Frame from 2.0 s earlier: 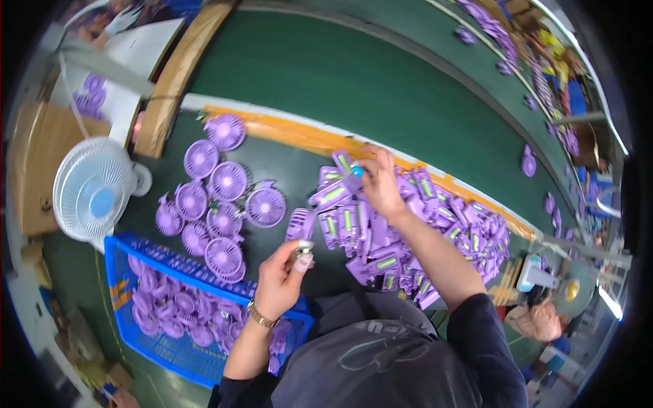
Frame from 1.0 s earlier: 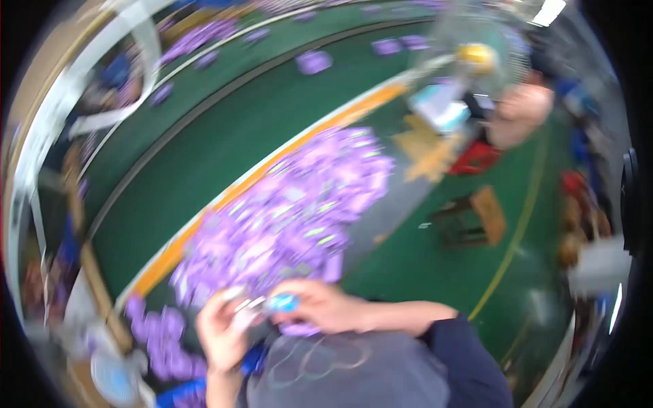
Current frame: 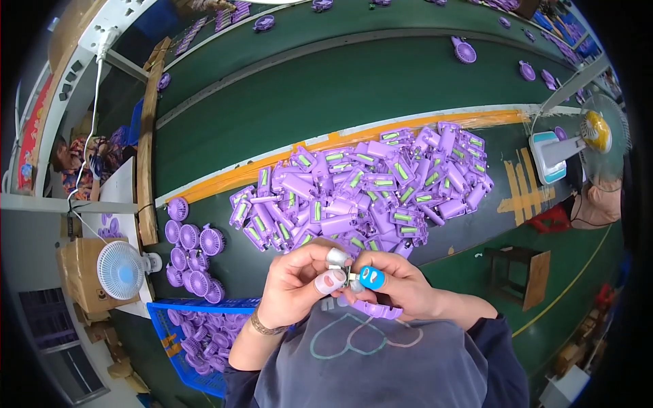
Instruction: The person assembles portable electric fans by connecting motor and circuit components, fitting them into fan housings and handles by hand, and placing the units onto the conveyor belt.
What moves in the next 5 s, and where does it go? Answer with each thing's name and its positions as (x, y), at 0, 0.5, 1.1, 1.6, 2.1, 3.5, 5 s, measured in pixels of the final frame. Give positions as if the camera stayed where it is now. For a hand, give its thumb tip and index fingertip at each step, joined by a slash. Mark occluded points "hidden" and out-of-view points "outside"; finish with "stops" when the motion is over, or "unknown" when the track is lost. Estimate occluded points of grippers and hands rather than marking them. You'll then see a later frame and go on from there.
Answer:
purple round fan head: (357, 257) (352, 233) (282, 137) (225, 119) stops
purple fan handle with battery: (377, 309) (392, 280) (287, 120) (284, 95) stops
purple round fan head: (201, 283) (201, 283) (201, 283) (201, 283) (199, 275) (246, 252) (314, 115)
purple fan handle with battery: hidden hidden hidden (377, 220) (302, 263) (229, 295) (326, 123)
left hand: (339, 278)/(343, 262) (348, 287)/(349, 270) (287, 129)/(280, 121) (229, 243)/(224, 238) (190, 258)/(188, 258) (237, 286)/(237, 275) (179, 231)/(193, 228)
right hand: (368, 271)/(358, 289) (366, 274)/(364, 291) (378, 205)/(370, 198) (389, 197)/(383, 195) (317, 242)/(314, 243) (243, 273)/(246, 277) (301, 209)/(296, 199)

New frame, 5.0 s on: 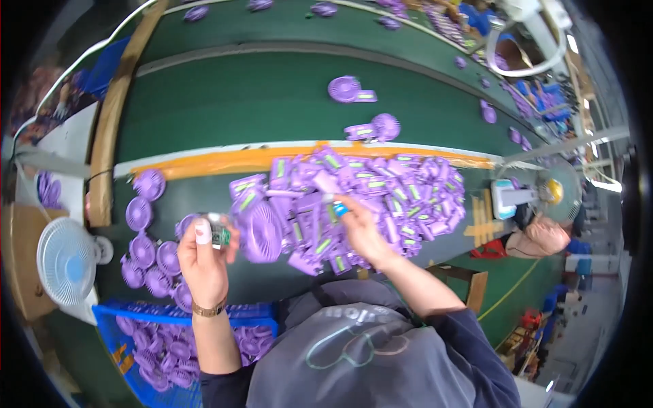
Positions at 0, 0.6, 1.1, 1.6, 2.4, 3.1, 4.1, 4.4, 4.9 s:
purple round fan head: (260, 231) (311, 257) (341, 283) (309, 268) (323, 251) (335, 253) (370, 264) (410, 262) (467, 246)
purple fan handle with battery: hidden hidden hidden hidden (354, 245) (359, 248) (386, 299) (404, 299) (433, 285)
purple fan handle with battery: hidden hidden hidden hidden (386, 311) hidden (382, 263) (404, 286) (435, 287)
left hand: (199, 223)/(219, 220) (300, 263)/(296, 237) (331, 270)/(329, 247) (307, 256)/(306, 237) (351, 291)/(353, 272) (347, 284)/(351, 280) (364, 324)/(363, 301) (419, 311)/(402, 291) (445, 292)/(423, 280)
right hand: (341, 212)/(331, 201) (362, 215)/(359, 205) (369, 243)/(362, 232) (395, 204)/(390, 199) (381, 286)/(370, 282) (377, 295)/(375, 283) (417, 263)/(418, 227) (405, 313)/(397, 269) (431, 277)/(442, 262)

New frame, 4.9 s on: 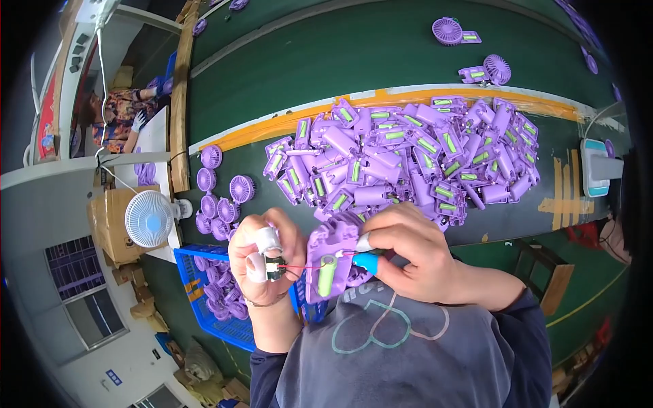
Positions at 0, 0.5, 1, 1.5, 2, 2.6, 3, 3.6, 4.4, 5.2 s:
purple round fan head: (345, 230) (343, 200) (372, 215) (380, 208) (398, 196) (437, 85) (523, 55) stops
purple fan handle with battery: (326, 267) (365, 233) (387, 211) (385, 210) (390, 211) (447, 50) (501, 19) stops
purple round fan head: (242, 188) (242, 188) (242, 188) (242, 188) (242, 188) (242, 188) (242, 188) (242, 188) (255, 166) hidden
purple fan handle with battery: (357, 273) (398, 218) (428, 221) (439, 236) (447, 249) (472, 261) (451, 245) (308, 236) (306, 246) hidden
left hand: (246, 268)/(273, 251) (366, 274)/(328, 237) (387, 233)/(369, 210) (385, 222)/(375, 212) (390, 223)/(381, 208) (452, 56)/(442, 51) (426, 142)/(429, 129) (233, 202)/(227, 193) (245, 174)/(246, 171) (222, 145)/(229, 133)
right hand: (373, 259)/(369, 243) (409, 233)/(403, 211) (424, 227)/(423, 212) (424, 216)/(427, 204) (439, 227)/(436, 222) (464, 248)/(459, 247) (446, 236)/(443, 233) (353, 219)/(353, 222) (350, 237)/(347, 231) (348, 205)/(347, 210)

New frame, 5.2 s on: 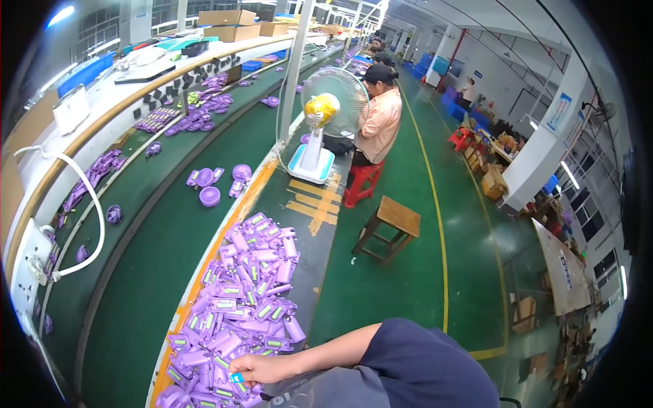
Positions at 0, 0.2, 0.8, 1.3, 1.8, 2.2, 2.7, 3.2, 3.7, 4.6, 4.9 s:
purple round fan head: hidden hidden outside outside (163, 383) (177, 347) (192, 206) (187, 228) stops
purple fan handle with battery: hidden hidden outside outside outside (189, 339) (185, 226) (183, 248) stops
left hand: outside (191, 405)/(178, 396) (230, 404)/(219, 392) outside outside (181, 361)/(178, 358) (217, 397)/(219, 396) (237, 399)/(230, 398) outside outside outside
right hand: (233, 378)/(238, 382) (227, 390)/(230, 392) (236, 391)/(238, 391) outside outside (201, 327)/(196, 329) (213, 229)/(210, 229) (224, 282)/(218, 282) (213, 258)/(209, 255) (243, 377)/(235, 375) (241, 392)/(234, 390)

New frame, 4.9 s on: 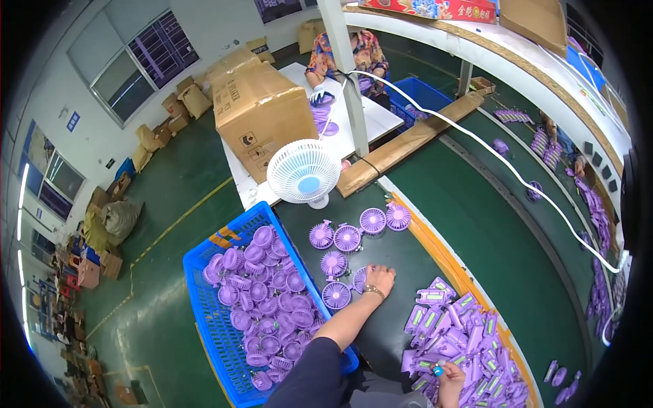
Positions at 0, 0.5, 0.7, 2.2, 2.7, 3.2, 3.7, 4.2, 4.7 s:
purple round fan head: (365, 279) (443, 295) (455, 295) (474, 358) (487, 354) (541, 301) stops
purple fan handle with battery: hidden hidden (422, 386) (403, 382) (471, 355) (552, 315) stops
purple round fan head: (398, 217) (398, 217) (398, 217) (398, 217) (398, 217) (398, 217) (400, 217) (400, 281) (414, 302)
purple fan handle with battery: hidden hidden hidden hidden hidden hidden (507, 380) (471, 344) (467, 350)
left hand: (391, 278)/(390, 273) (419, 296)/(420, 287) (432, 326)/(438, 308) (454, 367)/(455, 365) (499, 343)/(500, 340) (509, 341)/(516, 335) (390, 225)/(387, 211) (401, 295)/(403, 284) (420, 288)/(421, 286)
right hand: (437, 371)/(439, 363) (456, 367)/(455, 365) (459, 361)/(461, 354) (458, 380)/(467, 380) (491, 391)/(502, 383) (475, 407)/(480, 401) (506, 398)/(514, 392) (467, 374)/(468, 367) (449, 382)/(451, 376)

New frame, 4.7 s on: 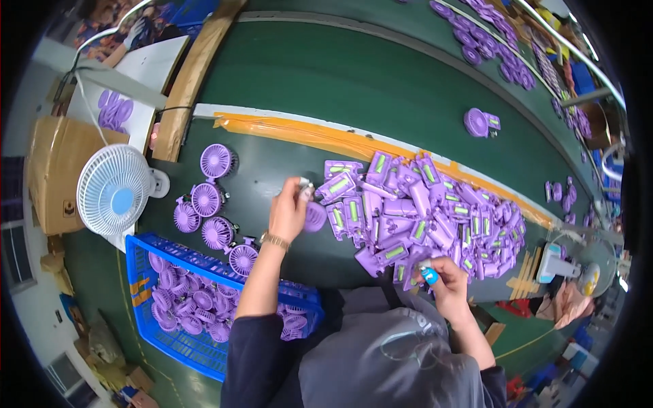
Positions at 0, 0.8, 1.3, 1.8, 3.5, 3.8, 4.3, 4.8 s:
purple round fan head: (312, 216) (497, 278) (476, 272) (493, 147) stops
purple fan handle with battery: (414, 268) (594, 316) (526, 280) (524, 155) stops
purple round fan head: (217, 233) (217, 233) (217, 233) (217, 233) (268, 204) (275, 198) (281, 197) (283, 198)
left hand: (309, 192)/(309, 188) (470, 327)/(472, 315) (453, 258)/(455, 249) (467, 188)/(477, 179) (279, 224)/(269, 218) (292, 211)/(277, 210) (295, 210)/(280, 202) (296, 211)/(279, 196)
right hand: (424, 274)/(421, 268) (490, 316)/(481, 318) (464, 265)/(463, 257) (474, 208)/(474, 205) (455, 310)/(457, 293) (463, 303)/(469, 288) (463, 285)/(466, 270) (473, 259)/(474, 243)

